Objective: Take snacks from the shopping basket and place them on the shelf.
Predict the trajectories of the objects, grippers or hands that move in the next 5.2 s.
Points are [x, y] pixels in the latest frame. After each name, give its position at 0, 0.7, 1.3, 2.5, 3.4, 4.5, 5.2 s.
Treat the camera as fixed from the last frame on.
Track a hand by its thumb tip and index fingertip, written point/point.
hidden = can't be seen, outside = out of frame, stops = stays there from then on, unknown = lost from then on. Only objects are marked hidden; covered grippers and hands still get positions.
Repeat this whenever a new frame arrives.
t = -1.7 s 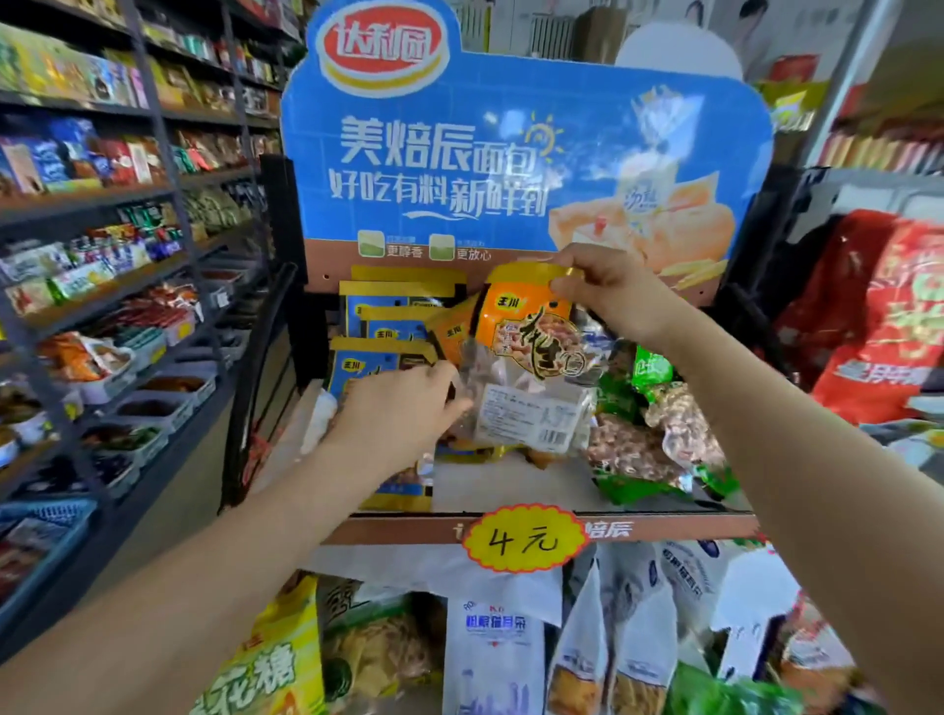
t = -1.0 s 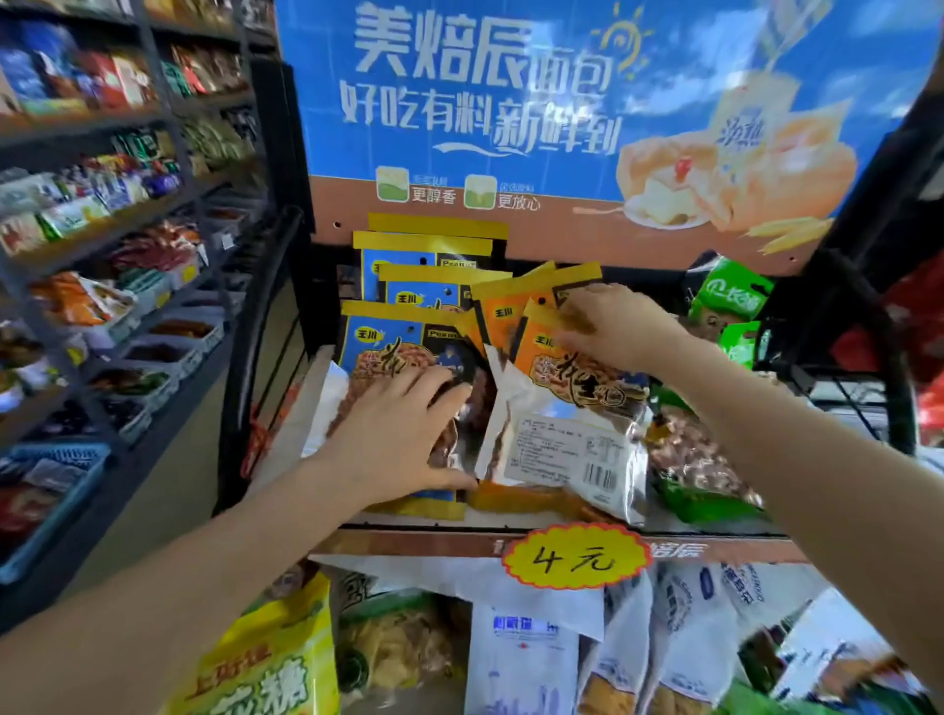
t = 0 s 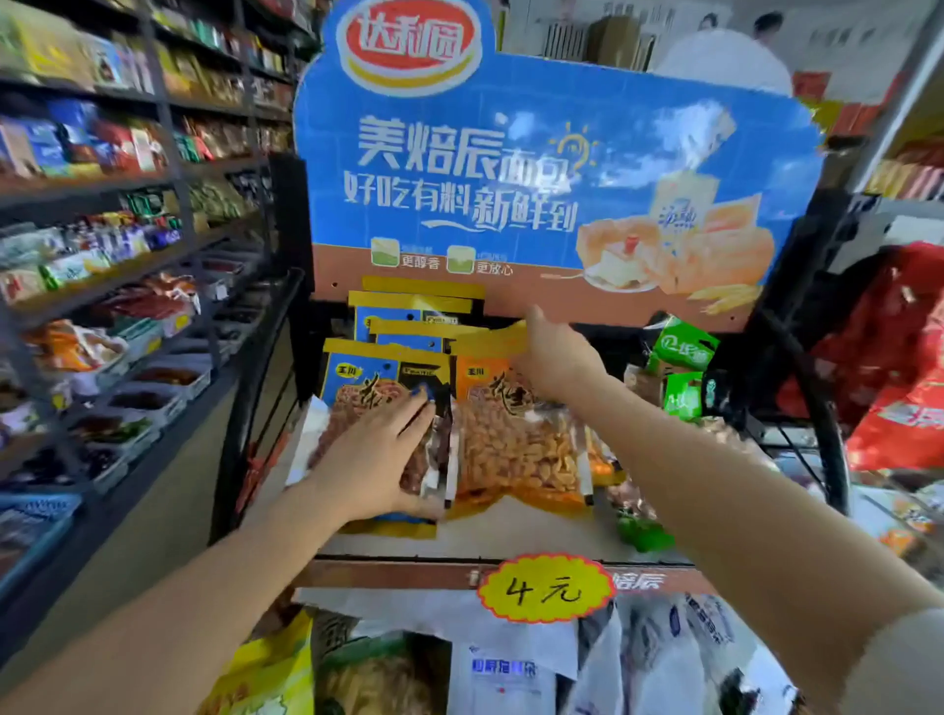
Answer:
orange peanut packet: [516, 425] [520, 426] [575, 464] stops
blue peanut packet: [376, 425] [355, 425] hidden hidden hidden hidden [365, 441]
left hand: [459, 514]/[439, 386] [440, 496]/[409, 383] outside outside outside outside [862, 607]/[825, 563]
right hand: [520, 353]/[523, 327] [495, 483]/[505, 392] outside outside outside outside outside

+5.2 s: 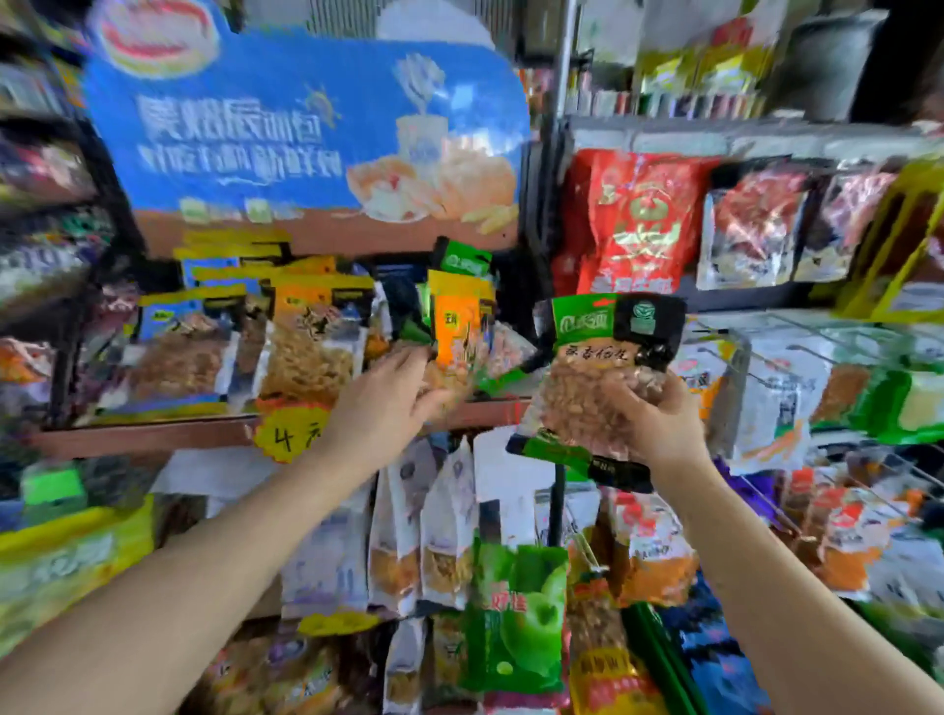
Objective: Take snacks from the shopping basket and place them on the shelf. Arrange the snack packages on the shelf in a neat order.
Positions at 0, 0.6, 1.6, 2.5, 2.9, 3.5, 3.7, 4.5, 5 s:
orange peanut packet: [454, 342] [348, 372] [321, 336] stops
green and black peanut packet: [597, 391] [450, 319] [450, 308] hidden hidden hidden hidden hidden [441, 305]
blue peanut packet: outside outside outside outside outside outside outside outside [333, 599]
left hand: [450, 389]/[425, 364] [297, 350]/[243, 305] [373, 380]/[390, 370] outside outside outside outside outside [267, 679]/[278, 636]
right hand: [599, 381]/[613, 382] [456, 297]/[502, 284] [465, 292]/[479, 273] outside outside outside outside outside [379, 519]/[375, 540]

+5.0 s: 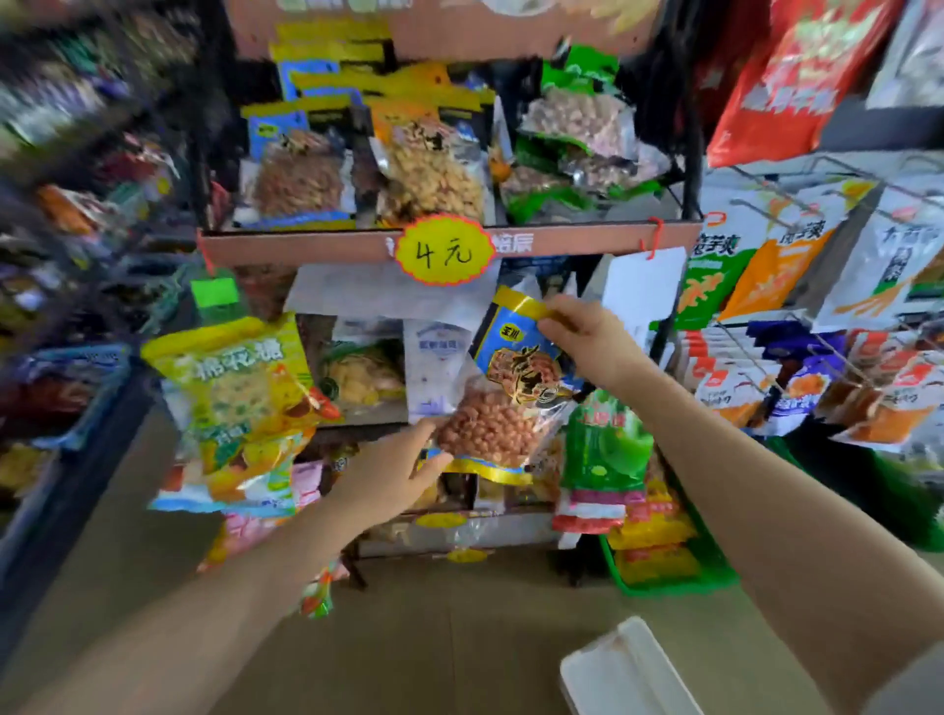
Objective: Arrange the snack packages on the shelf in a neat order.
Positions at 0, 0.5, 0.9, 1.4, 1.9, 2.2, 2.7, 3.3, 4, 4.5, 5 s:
blue peanut packet: [509, 386] [458, 141] [451, 177] [427, 174] [431, 171] [439, 187] [303, 180] [318, 186] [318, 194] [320, 186] [310, 209]
blue peanut packet: [336, 88] [336, 88] [336, 88] [336, 88] [336, 88] [336, 88] [327, 88] [315, 87] [331, 74] [331, 74] [313, 74]
orange peanut packet: [428, 75] [428, 75] [428, 75] [428, 75] [428, 75] [428, 75] [428, 75] [428, 75] [448, 84] [434, 68] [458, 68]
left hand: [449, 446]/[445, 421] [293, 172]/[312, 169] [349, 174]/[350, 158] [353, 241]/[345, 213] [311, 185]/[301, 180] [294, 164]/[285, 171] [278, 176]/[278, 175] [315, 205]/[308, 137] [410, 187]/[415, 117] [390, 124]/[388, 102] [281, 134]/[278, 95]
right hand: [542, 325]/[547, 338] [453, 21]/[456, 33] [432, 87]/[439, 88] [393, 188]/[409, 159] [382, 131]/[398, 94] [394, 107]/[406, 107] [303, 83]/[304, 81] [330, 74]/[333, 69] [486, 76]/[496, 86] [464, 38]/outside [322, 92]/[310, 97]

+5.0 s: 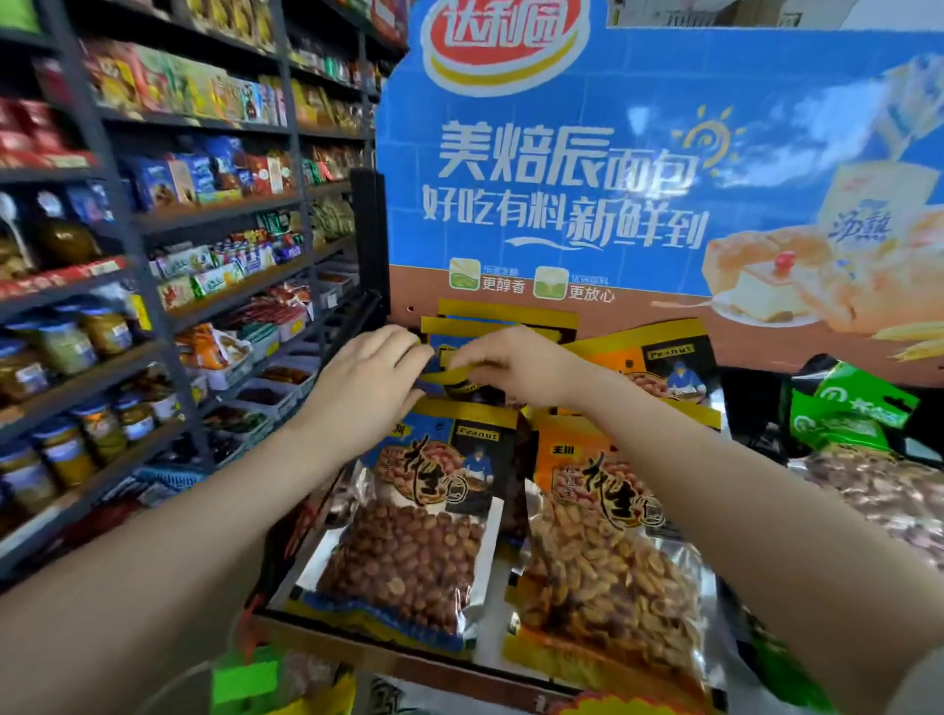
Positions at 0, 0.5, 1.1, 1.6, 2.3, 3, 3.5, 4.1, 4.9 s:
blue peanut packet: [413, 516] [417, 529] [419, 530] [422, 527] [437, 512] [441, 431] [449, 436] [457, 445] [452, 452]
blue peanut packet: hidden hidden [469, 413] [469, 409] [458, 378] [443, 311] [461, 312] [461, 325] [455, 332]
blue peanut packet: [465, 380] [474, 383] [474, 383] [474, 383] [465, 358] hidden hidden hidden hidden
blue peanut packet: [479, 333] [456, 339] [458, 350] [479, 346] [462, 332] [425, 275] [460, 285] [437, 292] [454, 303]
left hand: [402, 409]/[412, 366] [357, 446]/[395, 430] [417, 406]/[414, 410] [431, 401]/[415, 388] [418, 410]/[422, 414] [413, 358]/[403, 340] [449, 365]/[398, 310] [463, 425]/[400, 359] [457, 485]/[389, 381]
right hand: [467, 375]/[450, 374] [490, 331]/[456, 314] [465, 360]/[473, 348] [480, 358]/[513, 357] [488, 345]/[498, 324] [447, 280]/[438, 255] [531, 302]/[511, 308] [465, 287]/[445, 261] [530, 340]/[521, 316]

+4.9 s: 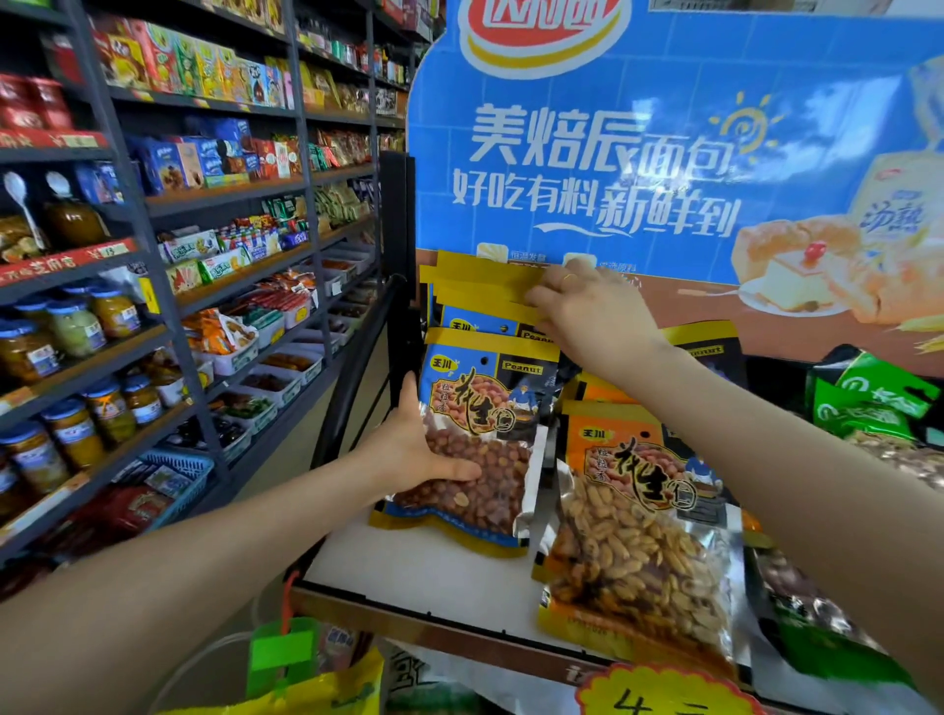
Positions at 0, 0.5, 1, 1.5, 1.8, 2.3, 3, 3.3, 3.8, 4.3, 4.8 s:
orange peanut packet: hidden hidden hidden hidden hidden [621, 396] hidden hidden hidden hidden [735, 434]
orange peanut packet: [642, 531] [642, 531] [642, 531] [642, 531] [642, 531] [655, 534] [651, 523] [658, 533] [670, 543] [663, 527] [663, 539]
blue peanut packet: [475, 435] [458, 418] [469, 422] [477, 423] [469, 424] [467, 414] stops
blue peanut packet: [479, 317] [457, 300] [469, 302] [475, 305] [481, 304] [492, 308] stops
blue peanut packet: [479, 288] [456, 280] [462, 280] [470, 270] [477, 273] [499, 276] stops
orange peanut packet: [693, 358] [693, 358] [693, 358] [693, 358] [693, 358] [693, 358] [703, 365] [719, 383] [665, 385] [705, 381] [663, 379]
left hand: [482, 467]/[412, 365] [463, 445]/[396, 356] [468, 449]/[408, 361] [470, 452]/[409, 360] [471, 450]/[418, 356] [648, 546]/[588, 453] [617, 425]/[604, 385] [615, 463]/[632, 463] [615, 469]/[631, 470] [615, 423]/[608, 381] [640, 438]/[638, 404]
right hand: [556, 325]/[546, 301] [494, 288]/[499, 270] [511, 257]/[495, 250] [521, 258]/[514, 263] [542, 268]/[524, 244] [648, 432]/[669, 427] [648, 410]/[626, 413] [660, 352]/[636, 372] [716, 341]/[734, 320] [743, 419]/[693, 399] [674, 322]/[651, 333]

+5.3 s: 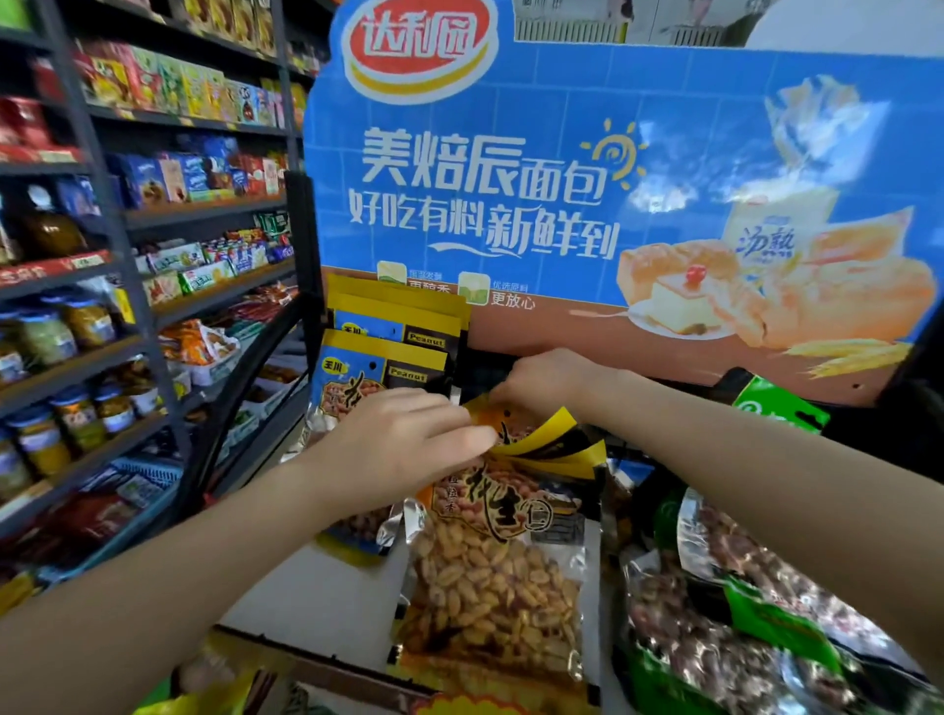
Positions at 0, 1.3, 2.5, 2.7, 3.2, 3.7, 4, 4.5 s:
orange peanut packet: [561, 463] [585, 372] [644, 438] [574, 405] [535, 393] [528, 384] [501, 368] [504, 364]
orange peanut packet: [501, 568] [524, 519] [521, 506] [524, 545] [516, 543] [512, 550] [517, 509] [522, 507]
orange peanut packet: [494, 416] [579, 331] [551, 348] [540, 351] [530, 345] [508, 328] [502, 334] [500, 333]
left hand: [473, 441]/[492, 421] [544, 406]/[568, 347] [475, 392]/[471, 402] [514, 440]/[500, 422] [520, 577]/[496, 433] [507, 646]/[499, 450] [529, 599]/[493, 428] [535, 593]/[478, 423]
right hand: [518, 397]/[482, 392] [550, 313]/[549, 317] [538, 338]/[529, 340] [529, 351]/[527, 326] [545, 395]/[550, 391] [535, 367]/[528, 336] [523, 369]/[520, 350] [520, 380]/[523, 353]

